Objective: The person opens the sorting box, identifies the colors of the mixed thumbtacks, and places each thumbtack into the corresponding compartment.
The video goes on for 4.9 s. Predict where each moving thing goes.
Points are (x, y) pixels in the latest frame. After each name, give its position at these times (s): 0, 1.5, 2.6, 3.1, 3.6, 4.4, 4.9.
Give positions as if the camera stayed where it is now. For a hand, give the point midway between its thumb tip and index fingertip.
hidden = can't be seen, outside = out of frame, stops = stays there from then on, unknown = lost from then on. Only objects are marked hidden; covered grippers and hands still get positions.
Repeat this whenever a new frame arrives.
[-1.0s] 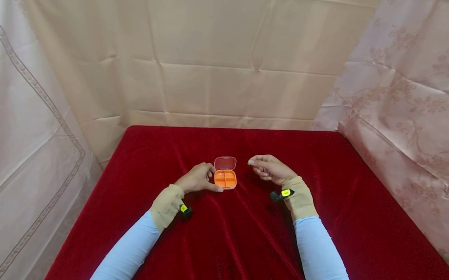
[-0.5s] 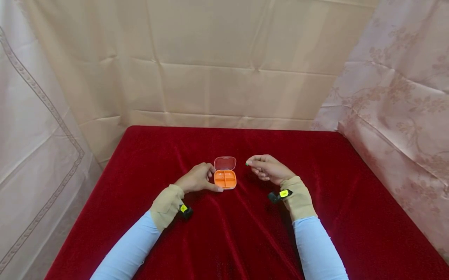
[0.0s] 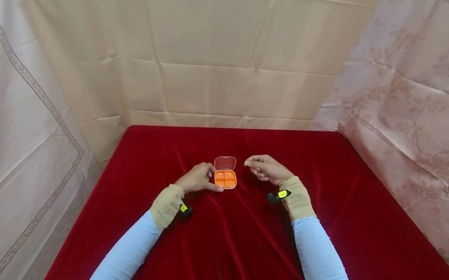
pale green thumbtack: (245, 165) (239, 168) (235, 170) (233, 170) (231, 173) stops
right hand: (247, 165) (241, 167) (237, 170) (235, 170) (233, 172) (230, 174) (230, 174)

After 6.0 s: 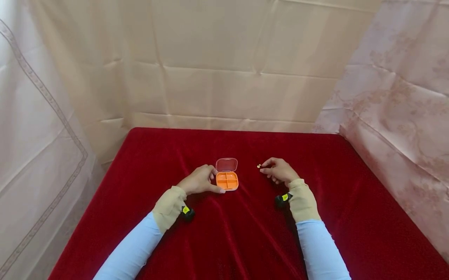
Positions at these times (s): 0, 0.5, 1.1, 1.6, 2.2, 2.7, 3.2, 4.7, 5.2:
black thumbtack: (260, 164) (260, 164) (258, 170) (260, 165) (262, 161) (261, 162) (260, 163) (251, 164) (249, 166)
right hand: (263, 169) (260, 168) (261, 171) (261, 165) (262, 162) (263, 163) (262, 164) (252, 164) (250, 166)

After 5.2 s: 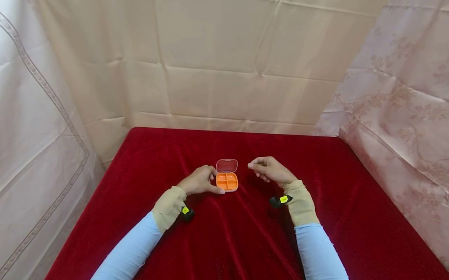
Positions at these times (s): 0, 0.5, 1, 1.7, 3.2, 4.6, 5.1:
black thumbtack: (249, 167) (248, 169) (246, 170) (244, 171) (238, 175) (232, 179) (230, 180)
right hand: (251, 167) (249, 169) (247, 169) (246, 170) (239, 175) (234, 178) (231, 180)

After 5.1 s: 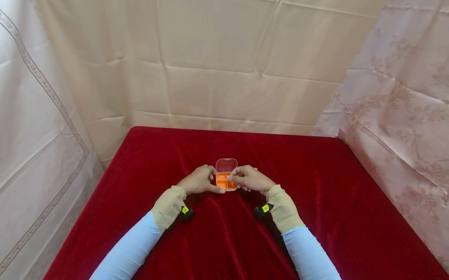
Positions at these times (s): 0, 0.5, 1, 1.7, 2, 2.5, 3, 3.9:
black thumbtack: (229, 180) (228, 180) (226, 182) (225, 184) (224, 184) stops
right hand: (231, 179) (229, 180) (227, 181) (226, 183) (225, 183) (228, 181) (257, 166) (257, 168)

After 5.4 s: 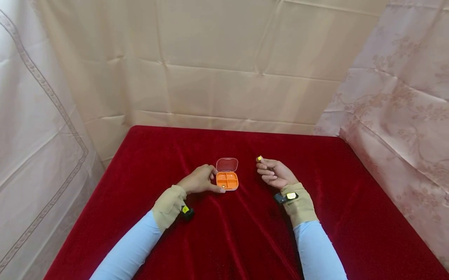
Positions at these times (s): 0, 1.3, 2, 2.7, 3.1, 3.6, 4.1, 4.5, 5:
yellow thumbtack: (260, 158) (255, 159) (254, 162) (251, 163) (250, 164) (249, 165) (248, 166) stops
right hand: (262, 160) (257, 162) (256, 164) (252, 165) (251, 165) (250, 166) (249, 168) stops

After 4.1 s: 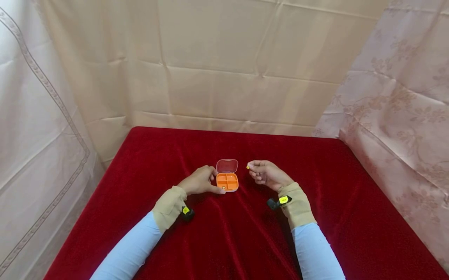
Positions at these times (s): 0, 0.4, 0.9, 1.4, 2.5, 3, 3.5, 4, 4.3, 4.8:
yellow thumbtack: (248, 167) (246, 169) (245, 169) (244, 171) (240, 174) (238, 174) (237, 176) (237, 177) stops
right hand: (249, 168) (247, 169) (247, 170) (245, 170) (241, 174) (240, 174) (238, 176) (238, 177) stops

